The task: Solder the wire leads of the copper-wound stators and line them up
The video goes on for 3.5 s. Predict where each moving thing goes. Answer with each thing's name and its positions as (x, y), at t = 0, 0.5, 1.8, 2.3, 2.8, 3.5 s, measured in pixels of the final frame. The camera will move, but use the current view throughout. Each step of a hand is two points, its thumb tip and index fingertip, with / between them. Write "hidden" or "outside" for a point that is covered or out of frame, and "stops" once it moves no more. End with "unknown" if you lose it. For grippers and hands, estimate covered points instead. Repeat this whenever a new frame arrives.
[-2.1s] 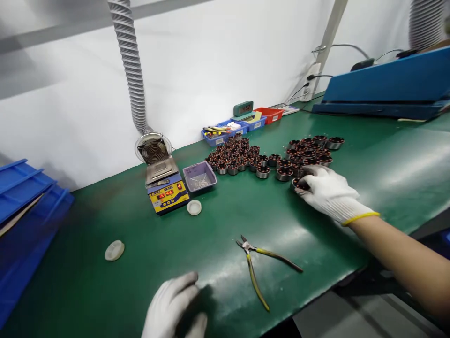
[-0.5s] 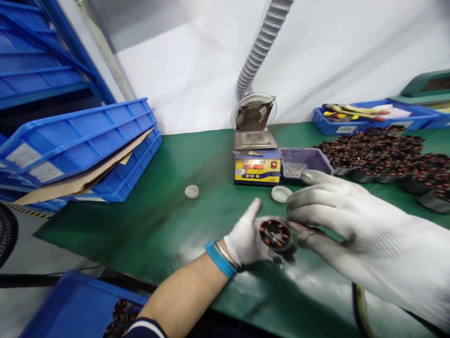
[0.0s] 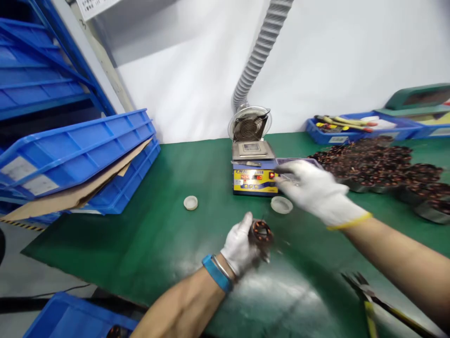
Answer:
copper-wound stator: (261, 235) (266, 237) (271, 241) (271, 243) stops
flat metal scraper blade: (248, 163) (256, 150) (261, 144) (259, 147) (260, 148) (269, 142)
left hand: (255, 209)/(264, 226) (256, 212)/(270, 232) (261, 218)/(277, 237) stops
right hand: (279, 179)/(278, 170) (275, 149)/(270, 146) (269, 142)/(274, 144) (268, 146)/(271, 145) (268, 145)/(271, 145) (272, 142)/(276, 142)

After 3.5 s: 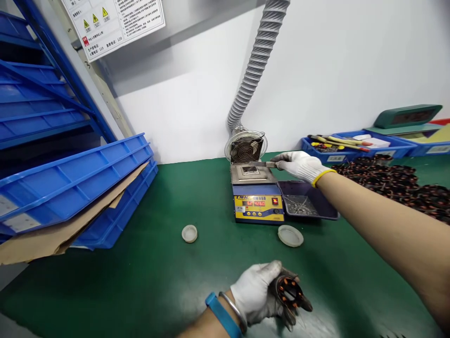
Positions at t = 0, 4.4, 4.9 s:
copper-wound stator: (288, 290) (270, 273) (284, 294)
flat metal scraper blade: (268, 164) (265, 187) (256, 190)
left hand: (271, 259)/(292, 282) (257, 242)/(290, 280) (262, 248)/(294, 302)
right hand: (271, 165)/(275, 164) (285, 193)/(275, 187) (300, 306)/(269, 253)

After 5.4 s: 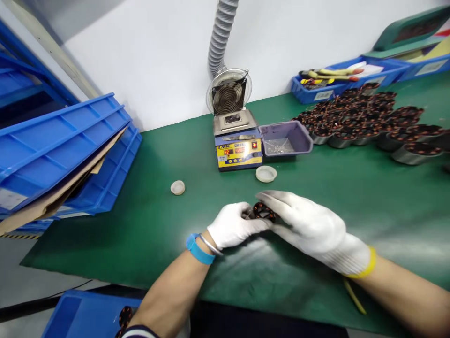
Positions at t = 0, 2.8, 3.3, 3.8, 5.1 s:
copper-wound stator: (264, 212) (272, 157) (266, 124) (240, 100) (175, 226)
left hand: (265, 220)/(249, 222) (251, 201)/(249, 204) (252, 202)/(249, 204) (251, 201)/(248, 203) (184, 222)/(178, 220)
right hand: (272, 216)/(255, 195) (278, 162)/(273, 158) (268, 125)/(261, 118) (237, 112)/(241, 102) (391, 168)/(425, 138)

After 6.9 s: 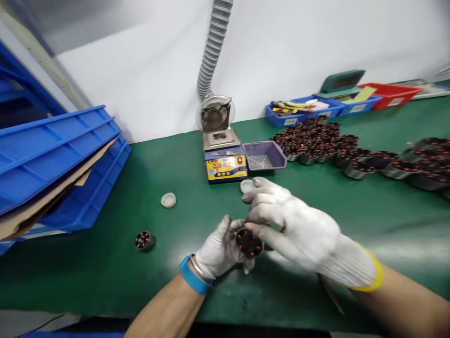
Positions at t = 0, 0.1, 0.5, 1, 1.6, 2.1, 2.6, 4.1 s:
copper-wound stator: (249, 241) (255, 237) (253, 238) (262, 219) (259, 215) (257, 217) (258, 182) (215, 118)
left hand: (237, 213)/(257, 232) (248, 227)/(257, 226) (249, 225)/(257, 235) (238, 218)/(231, 233) (239, 211)/(235, 224) (236, 217)/(238, 222) (239, 218)/(235, 211) (248, 225)/(242, 212)
right hand: (248, 221)/(249, 225) (249, 221)/(250, 227) (265, 239)/(245, 212) (264, 223)/(259, 208) (258, 218)/(257, 200) (256, 220)/(253, 210) (262, 188)/(260, 174) (222, 126)/(224, 122)

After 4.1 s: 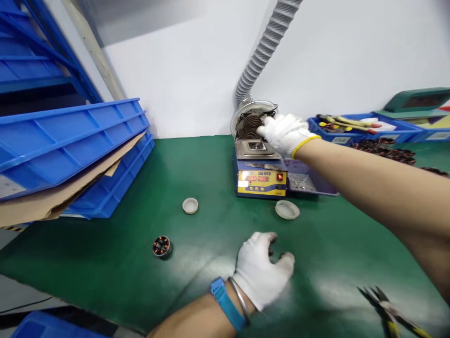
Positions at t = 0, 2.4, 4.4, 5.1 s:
copper-wound stator: (266, 123) (168, 251) stops
copper-wound stator: hidden (268, 248) (308, 276) (316, 265)
left hand: (290, 257)/(278, 237) (255, 220)/(267, 241) (298, 253)/(304, 261) (302, 246)/(290, 273)
right hand: (265, 133)/(267, 129) (281, 266)/(281, 232) unknown

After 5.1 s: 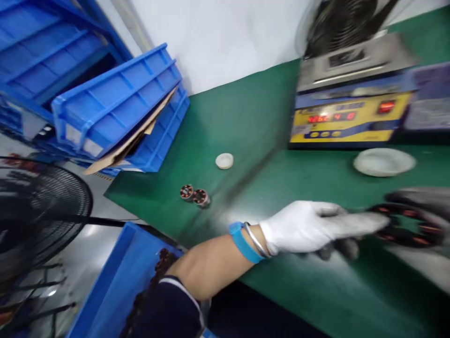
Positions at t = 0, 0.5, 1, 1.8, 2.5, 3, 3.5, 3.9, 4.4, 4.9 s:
copper-wound stator: (406, 225) outside (382, 210) (411, 211) (430, 150) (423, 135) outside outside outside (347, 175)
left hand: (383, 200)/(345, 230) (346, 197)/(333, 206) (332, 169)/(314, 198) (384, 204)/(336, 217) (350, 199)/(335, 205) (352, 201)/(339, 205) (351, 207)/(347, 201) (357, 210)/(349, 203) (357, 209)/(350, 204) (346, 199)/(315, 173)

